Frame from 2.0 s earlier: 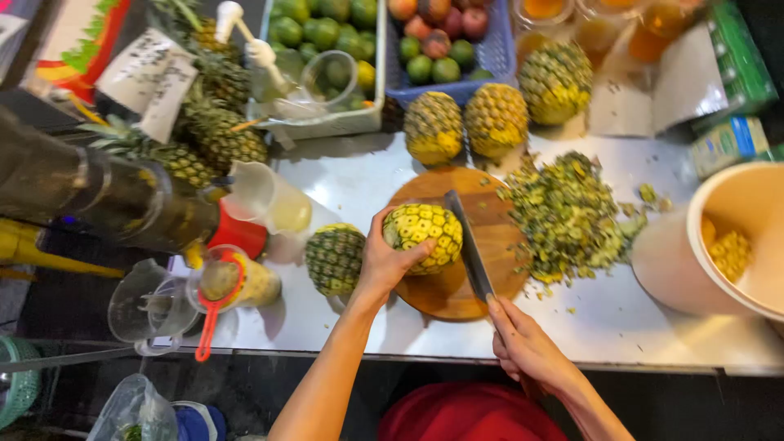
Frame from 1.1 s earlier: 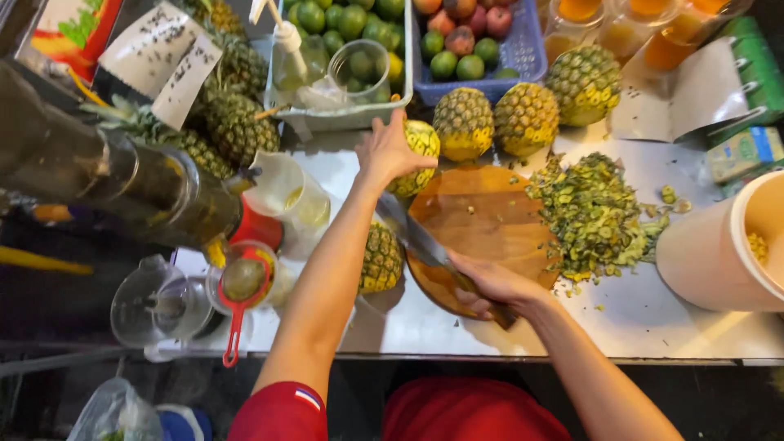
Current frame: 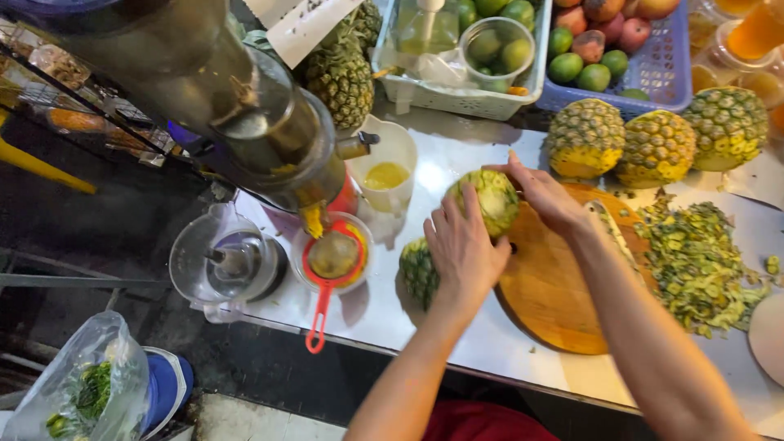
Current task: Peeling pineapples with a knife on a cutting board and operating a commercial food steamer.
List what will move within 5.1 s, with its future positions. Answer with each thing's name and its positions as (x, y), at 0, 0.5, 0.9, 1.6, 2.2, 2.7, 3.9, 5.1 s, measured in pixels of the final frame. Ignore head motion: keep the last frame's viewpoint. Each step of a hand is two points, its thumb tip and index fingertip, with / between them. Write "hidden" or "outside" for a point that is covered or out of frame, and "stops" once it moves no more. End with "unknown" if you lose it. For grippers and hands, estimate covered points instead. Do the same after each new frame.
peeled yellow pineapple: (483, 205) (467, 207) (479, 214) (472, 147) (494, 131) stops
small green trimmed pineapple: (425, 272) (425, 272) (425, 272) (425, 272) (433, 277) (462, 262) (478, 229) (536, 248)
large wooden-handled knife: (620, 245) (620, 245) (620, 245) (620, 245) (704, 294) (723, 318) (758, 316) (764, 348)
left hand: (506, 241)/(465, 180) (497, 244)/(456, 196) (501, 253)/(453, 195) (496, 177)/(447, 123) (471, 309)/(426, 241) (490, 301)/(440, 222) (460, 232)/(476, 215) (559, 252)/(543, 211)
right hand: (518, 158)/(489, 169) (489, 179)/(454, 169) (517, 220)/(502, 184) (459, 189)/(492, 126) (618, 317)/(650, 280) (617, 344)/(633, 314) (613, 334)/(613, 311) (591, 364)/(604, 330)

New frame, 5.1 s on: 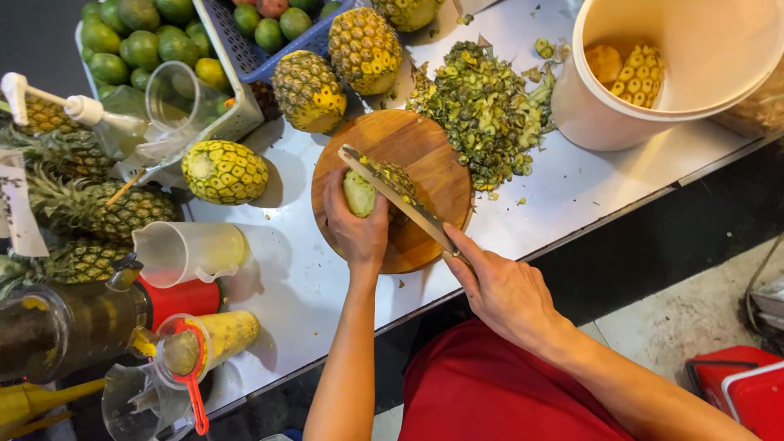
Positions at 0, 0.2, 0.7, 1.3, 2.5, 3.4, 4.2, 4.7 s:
large wooden-handled knife: (431, 227) (440, 233) (439, 216) (421, 182) (441, 211) (442, 185) (438, 180) (452, 199)
right hand: (453, 264)/(450, 225) (467, 272)/(462, 232) (465, 255)/(456, 214) (448, 221)/(440, 197) (460, 259)/(454, 213) (464, 227)/(457, 197) (455, 210)/(446, 195) (471, 236)/(460, 218)

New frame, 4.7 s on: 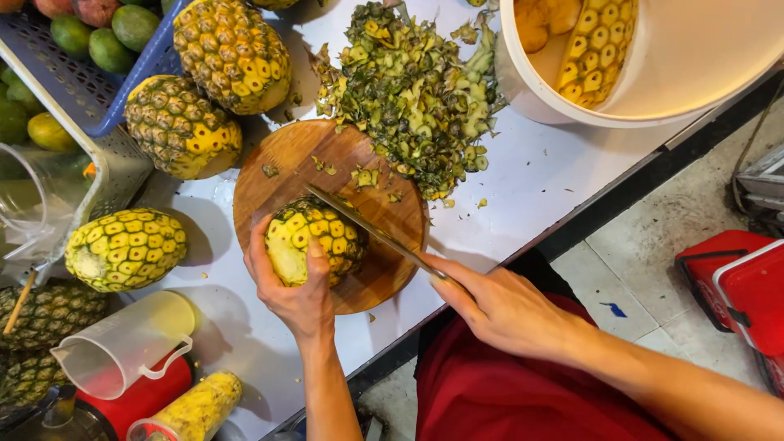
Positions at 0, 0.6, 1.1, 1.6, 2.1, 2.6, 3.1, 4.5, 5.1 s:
small green trimmed pineapple: (315, 241) (313, 246) (319, 242) (317, 244) (313, 244) (317, 243) (303, 256) (313, 252) (316, 249)
large wooden-handled knife: (407, 252) (392, 219) (399, 302) (401, 290) (379, 256) (374, 231) (388, 215) (364, 239) (397, 238)
left hand: (314, 243)/(268, 222) (312, 253)/(269, 214) (330, 245)/(271, 224) (326, 249)/(273, 225) (325, 247)/(272, 226) (322, 246)/(274, 223) (309, 264)/(266, 220) (326, 250)/(273, 224) (325, 255)/(278, 221)
right hand: (438, 291)/(425, 256) (421, 252)/(414, 233) (427, 343)/(416, 287) (438, 339)/(421, 282) (426, 300)/(410, 248) (407, 265)/(393, 230) (418, 254)/(411, 232) (404, 275)/(391, 233) (431, 268)/(421, 248)

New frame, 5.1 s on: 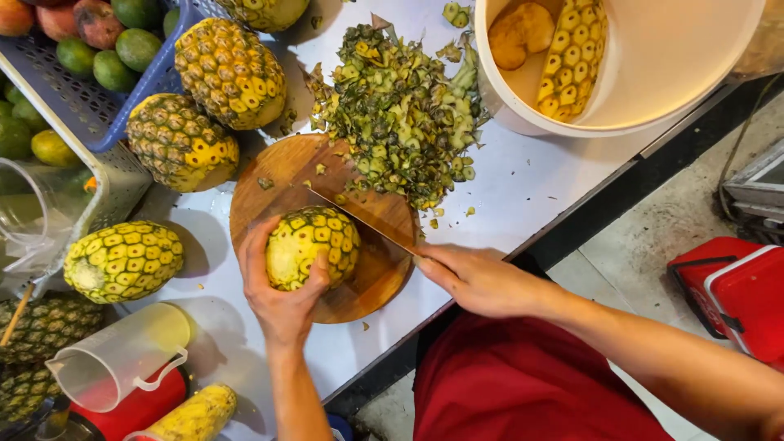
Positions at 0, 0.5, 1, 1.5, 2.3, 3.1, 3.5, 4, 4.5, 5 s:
large wooden-handled knife: (392, 238) (381, 272) (373, 272) (391, 257) (389, 213) (391, 281) (403, 277) (369, 234) (380, 267) (352, 258)
left hand: (321, 254)/(275, 221) (324, 254)/(268, 223) (327, 254)/(268, 225) (323, 249)/(273, 222) (330, 269)/(284, 220) (330, 260)/(273, 230) (328, 258)/(276, 227) (327, 262)/(280, 228) (331, 254)/(275, 222) (324, 252)/(271, 226)
right hand: (426, 265)/(416, 247) (415, 312)/(404, 267) (404, 307)/(391, 256) (427, 295)/(408, 250) (420, 248)/(410, 222) (425, 318)/(405, 269) (427, 306)/(410, 263) (398, 262)/(390, 239) (415, 302)/(400, 259) (392, 293)/(378, 248)

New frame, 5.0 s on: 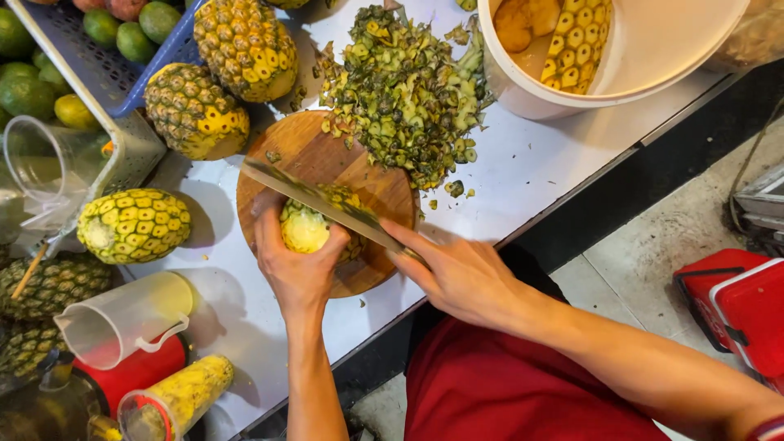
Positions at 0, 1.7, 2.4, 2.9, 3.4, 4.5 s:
right hand: (402, 263)/(390, 220) outside outside outside outside outside

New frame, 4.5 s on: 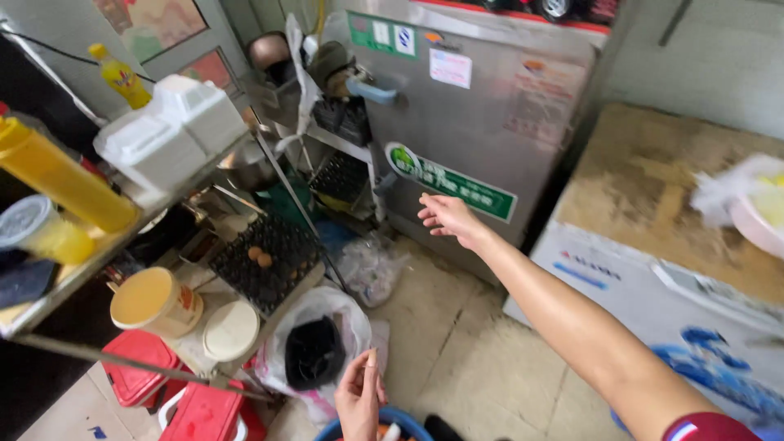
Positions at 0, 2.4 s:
steel steamer door with blue handle: (463, 132) (320, 115)
left hand: (372, 364)/(375, 355) (303, 253)/(299, 247)
right hand: (424, 197)/(419, 204) (256, 134)/(264, 129)

